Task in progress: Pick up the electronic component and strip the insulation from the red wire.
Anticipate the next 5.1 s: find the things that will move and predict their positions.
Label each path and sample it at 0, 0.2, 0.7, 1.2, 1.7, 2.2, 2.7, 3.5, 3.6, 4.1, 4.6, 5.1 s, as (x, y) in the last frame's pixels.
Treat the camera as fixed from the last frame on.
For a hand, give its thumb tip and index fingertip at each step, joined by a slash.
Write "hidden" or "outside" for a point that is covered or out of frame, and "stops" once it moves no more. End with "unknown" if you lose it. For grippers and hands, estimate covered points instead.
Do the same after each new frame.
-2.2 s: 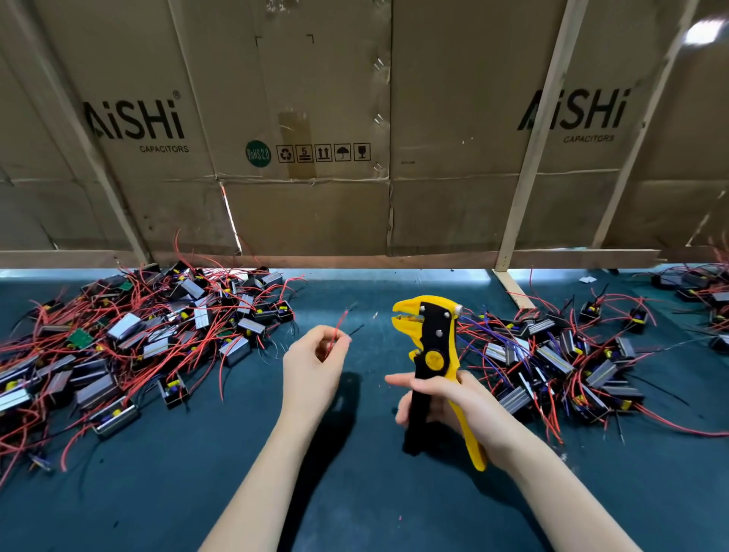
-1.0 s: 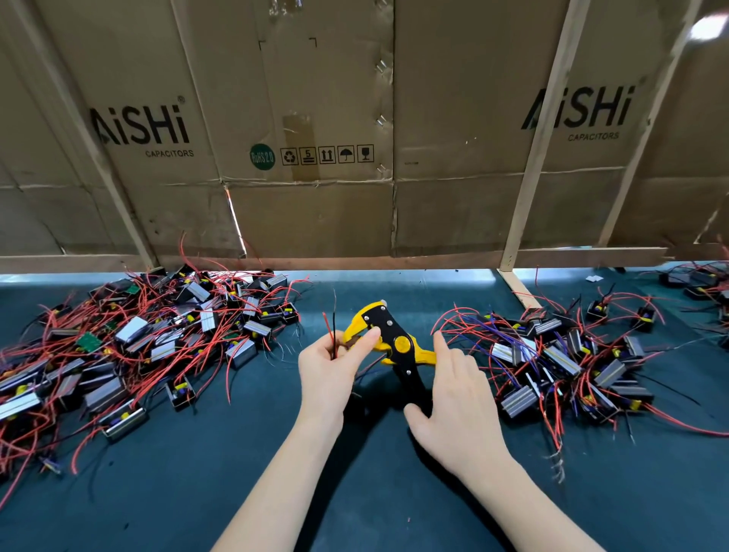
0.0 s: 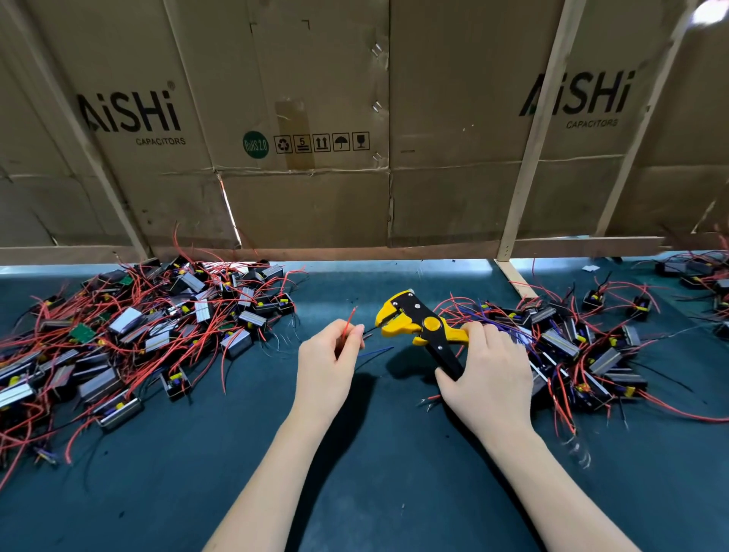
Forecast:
yellow and black wire stripper: (432, 324) (430, 326) (426, 328) (451, 314) (435, 325) (432, 328) (441, 321) (414, 356) (410, 348) (410, 346) (430, 329) (452, 325)
small black and silver wired component: hidden hidden hidden hidden hidden hidden (353, 355) (533, 292) stops
small black and silver wired component: (252, 319) (252, 319) (252, 319) (252, 319) (252, 319) (252, 319) (252, 319) (252, 319) (252, 319) (262, 316) (363, 372) (366, 382)
left hand: (356, 328)/(357, 352) (361, 330)/(359, 354) (364, 330)/(362, 356) (366, 338)/(372, 362) (370, 341)/(367, 365) (366, 343)/(365, 366) (383, 347)/(365, 365) (457, 296)/(461, 263) (380, 284)/(387, 268) (264, 312)/(269, 306) (355, 360)/(373, 358) (373, 361)/(375, 365)
right hand: (441, 375)/(468, 344) (438, 375)/(465, 344) (428, 362)/(463, 362) (448, 342)/(488, 331) (437, 358)/(473, 339) (430, 357)/(464, 352) (439, 354)/(479, 336) (413, 382)/(447, 357) (410, 380)/(443, 354) (408, 377)/(439, 348) (429, 364)/(463, 341) (458, 364)/(492, 338)

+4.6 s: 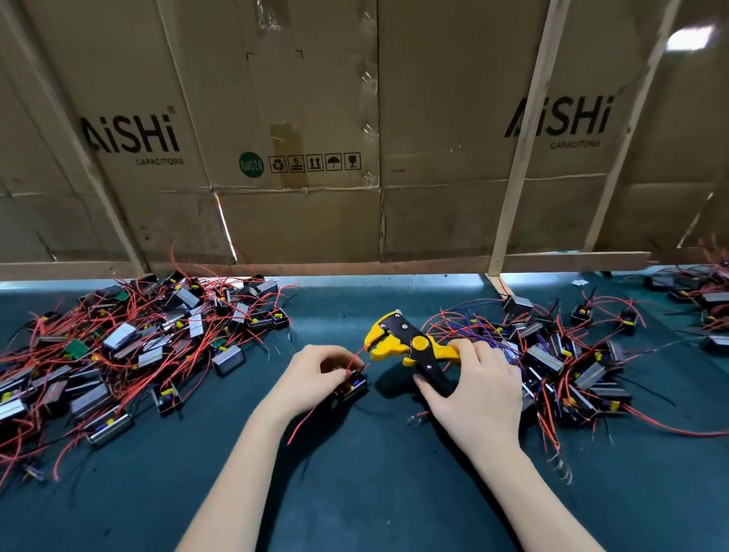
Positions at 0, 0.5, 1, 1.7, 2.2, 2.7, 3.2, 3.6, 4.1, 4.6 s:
yellow and black wire stripper: (419, 344) (441, 339) (430, 348) (413, 352) (415, 355) (413, 352) (427, 349) (427, 349) (438, 338) (432, 349)
small black and silver wired component: (352, 387) (354, 396) (363, 399) (361, 399) (359, 401) (360, 401) (359, 396) (357, 389) (358, 388) (362, 378)
left hand: (346, 375)/(363, 372) (362, 376)/(364, 379) (361, 375)/(366, 380) (361, 372)/(364, 382) (362, 376)/(363, 384) (359, 381)/(355, 377) (364, 386)/(363, 382) (360, 378)/(360, 376) (359, 375)/(358, 372) (356, 363)/(356, 364)
right hand: (418, 378)/(451, 355) (447, 378)/(480, 353) (437, 383)/(470, 360) (424, 387)/(455, 366) (423, 393)/(454, 376) (427, 382)/(457, 364) (436, 382)/(469, 360) (436, 384)/(470, 361) (442, 371)/(479, 351) (443, 383)/(473, 359)

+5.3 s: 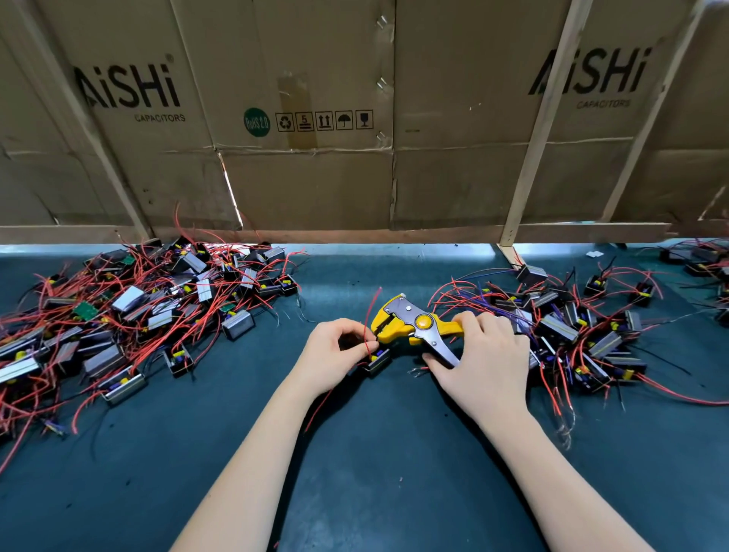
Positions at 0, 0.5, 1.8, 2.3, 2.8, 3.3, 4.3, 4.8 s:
small black and silver wired component: (377, 360) (378, 361) (449, 234) hidden hidden hidden hidden hidden
small black and silver wired component: (269, 290) (269, 290) (269, 290) (269, 290) (272, 278) (276, 265) (360, 360) (362, 362)
left hand: (372, 346)/(371, 347) (373, 347)/(370, 347) (430, 235)/(423, 209) (276, 304)/(282, 285) (278, 295)/(286, 272) (290, 281)/(283, 261) (363, 347)/(366, 350) (363, 343)/(366, 348)
right hand: (428, 358)/(462, 332) (437, 343)/(463, 322) (422, 364)/(453, 335) (416, 363)/(448, 335) (421, 360)/(451, 333) (421, 358)/(451, 331) (438, 349)/(475, 328) (429, 354)/(465, 332)

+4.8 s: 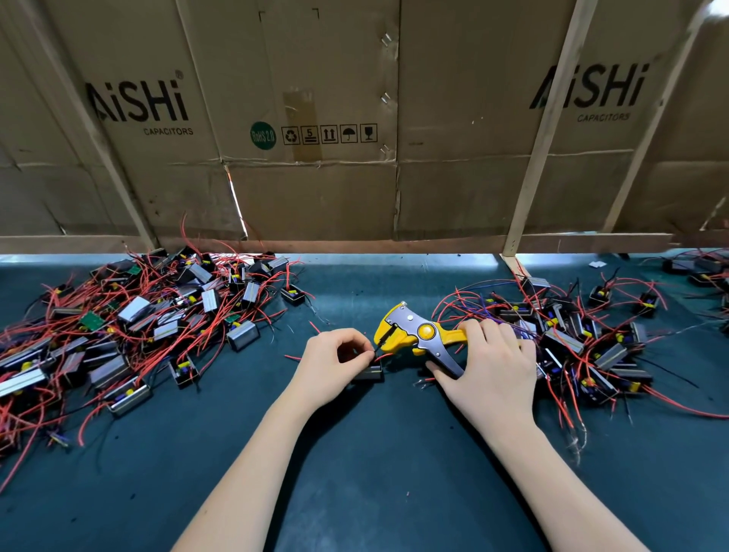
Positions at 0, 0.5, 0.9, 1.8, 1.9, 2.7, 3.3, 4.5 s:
yellow and black wire stripper: (426, 332) (425, 332) (438, 324) (427, 336) (426, 335) (425, 331) (438, 332) (448, 316)
small black and silver wired component: (367, 373) (368, 375) (368, 374) (370, 363) (370, 362) (368, 363) (346, 338) (351, 359)
left hand: (368, 354)/(371, 359) (368, 356)/(370, 361) (365, 358)/(367, 352) (376, 352)/(372, 357) (374, 352)/(373, 356) (371, 352)/(370, 358) (343, 347)/(349, 333) (336, 362)/(347, 354)
right hand: (434, 365)/(470, 343) (437, 378)/(471, 365) (446, 354)/(483, 333) (433, 371)/(469, 345) (431, 371)/(468, 346) (432, 371)/(465, 358) (449, 369)/(482, 343) (442, 352)/(477, 331)

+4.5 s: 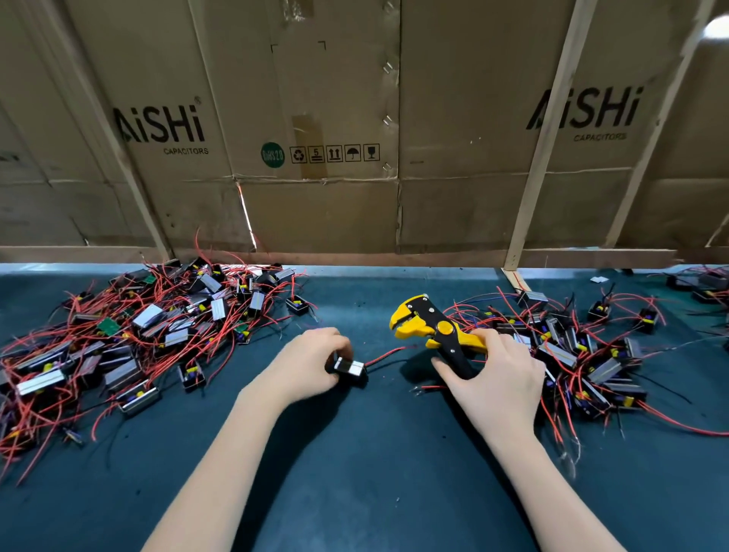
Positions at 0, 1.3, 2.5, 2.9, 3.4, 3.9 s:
yellow and black wire stripper: (444, 328) (454, 322) (454, 324) (452, 326) (437, 333) (431, 336)
small black and silver wired component: (349, 368) (363, 362) (350, 385) (359, 368) hidden hidden
left hand: (335, 370)/(346, 363) (389, 353)/(394, 346) (360, 346)/(375, 361) (385, 356)/(382, 358) (368, 354)/(379, 362) (373, 354)/(369, 371)

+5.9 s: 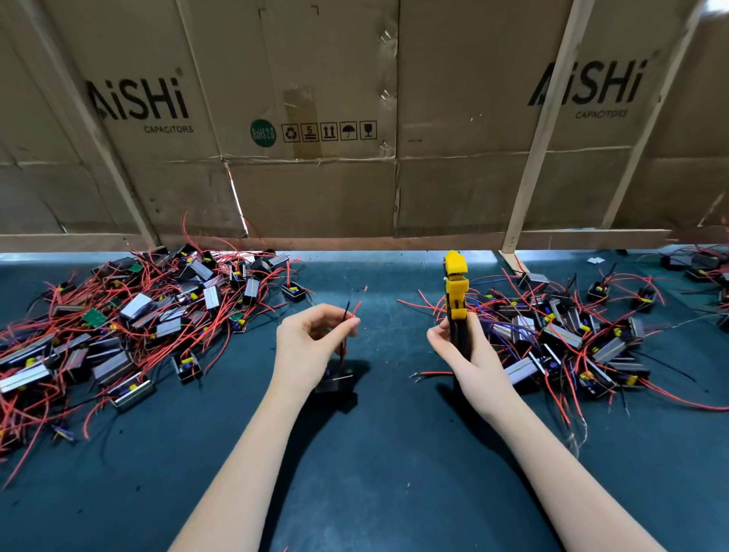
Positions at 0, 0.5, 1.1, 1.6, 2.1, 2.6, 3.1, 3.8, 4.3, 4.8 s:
yellow and black wire stripper: (457, 300) (446, 313) (432, 322) (427, 324) (425, 329) (419, 334) (424, 333) (440, 322) stops
small black and silver wired component: (334, 384) (335, 384) hidden hidden hidden (545, 307) stops
small black component with red wires: hidden hidden hidden hidden hidden hidden (253, 294) (356, 365) (342, 370) (351, 366)
left hand: (356, 323)/(354, 325) (367, 328)/(371, 341) (368, 332)/(369, 344) (369, 332)/(368, 342) (370, 264)/(373, 273) (358, 266)/(347, 226) (263, 294)/(252, 293) (359, 351)/(334, 357) (328, 374)/(358, 367) (370, 343)/(376, 337)
right hand: (427, 335)/(438, 336) (436, 350)/(471, 341) (422, 357)/(464, 351) (419, 360)/(458, 363) (418, 363)/(461, 345) (411, 364)/(449, 343) (415, 363)/(454, 348) (428, 354)/(472, 344) stops

